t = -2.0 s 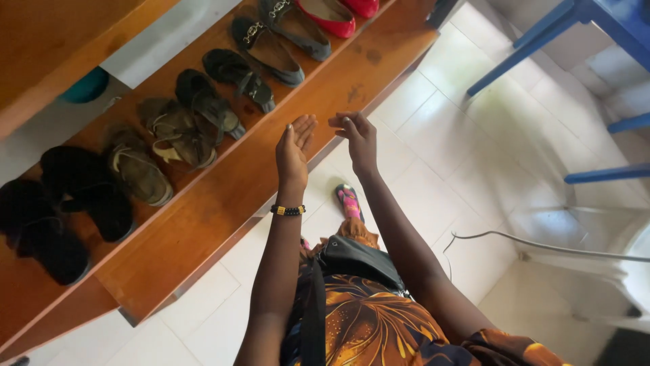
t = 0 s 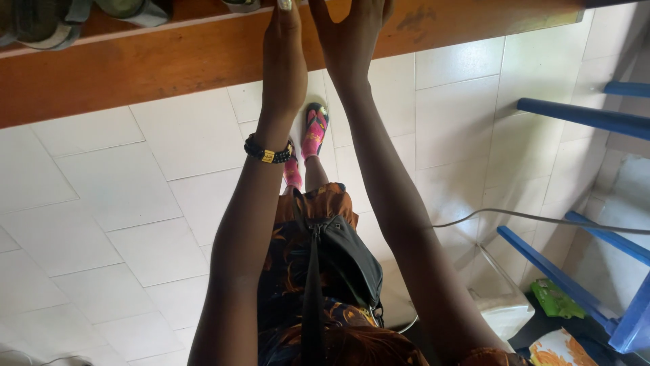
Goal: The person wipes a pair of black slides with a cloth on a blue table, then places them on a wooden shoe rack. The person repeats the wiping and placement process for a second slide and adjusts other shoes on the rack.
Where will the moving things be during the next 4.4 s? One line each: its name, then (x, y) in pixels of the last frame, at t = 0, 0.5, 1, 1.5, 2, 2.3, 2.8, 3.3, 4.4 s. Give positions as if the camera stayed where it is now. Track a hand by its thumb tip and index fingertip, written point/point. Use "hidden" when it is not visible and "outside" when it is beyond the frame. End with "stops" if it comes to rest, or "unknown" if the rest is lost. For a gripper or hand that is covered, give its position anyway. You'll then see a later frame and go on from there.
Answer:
left hand: (286, 20)/outside (308, 21)/outside outside (411, 4)/outside (486, 14)/outside outside outside outside outside

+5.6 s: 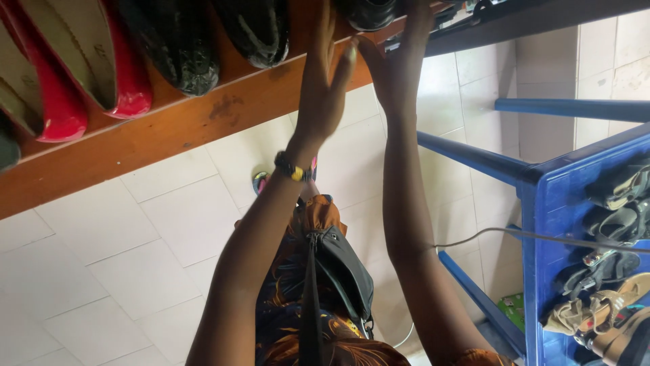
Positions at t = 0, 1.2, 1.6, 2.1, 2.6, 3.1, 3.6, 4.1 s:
glossy black shoe: (173, 43) (173, 43) (173, 43) (173, 43) (182, 73) (199, 74) (198, 76) (202, 79)
glossy black shoe: (254, 28) (262, 42) (270, 41) (260, 48) stops
black leather loafer: (370, 13) (351, 20) stops
left hand: (349, 52)/(327, 9) (271, 95)/(236, 51) (274, 91)/(241, 46) (211, 135)/(183, 107) (182, 119)/(144, 86) (195, 117)/(161, 81) stops
right hand: (357, 38)/outside (271, 64)/(293, 23) (276, 58)/(297, 19) (242, 102)/(255, 77) (197, 93)/(213, 46) (211, 86)/(224, 48) stops

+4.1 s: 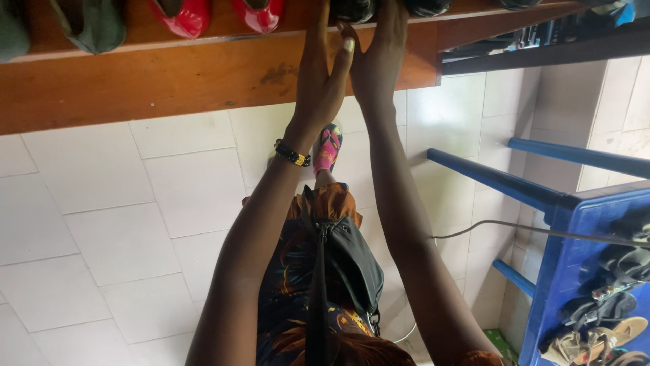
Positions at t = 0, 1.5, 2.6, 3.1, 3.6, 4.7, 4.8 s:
red ballet flat: (181, 15) (181, 15) (176, 12) (168, 20) outside stops
red ballet flat: (258, 13) (271, 15) outside outside (259, 7) outside outside
glossy black shoe: (354, 10) outside outside outside outside (343, 11) (343, 7)
left hand: (349, 47)/(324, 2) (267, 57)/(241, 17) (174, 59)/(139, 19) (175, 74)/(138, 36) (256, 69)/(229, 26) (323, 71)/(309, 15) (325, 64)/(309, 7)
right hand: (344, 25)/outside (281, 30)/outside (195, 33)/outside (201, 51)/(207, 6) (265, 35)/outside (329, 28)/outside (330, 26)/outside

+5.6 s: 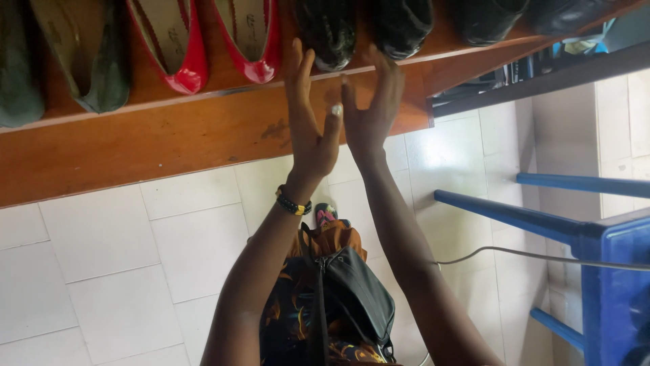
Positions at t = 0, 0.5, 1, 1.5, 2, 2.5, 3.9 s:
glossy black shoe: (402, 26) (404, 24) (414, 32) (439, 1) (439, 1) (439, 1) hidden
left hand: (336, 108)/(309, 58) (391, 71)/(370, 32) (394, 78)/(376, 39) (395, 84)/(384, 47) (358, 241)/(408, 189) outside outside
right hand: (342, 81)/(376, 52) (378, 60)/(432, 23) (387, 60)/(430, 29) (416, 80)/(460, 46) (484, 205)/(455, 201) outside outside

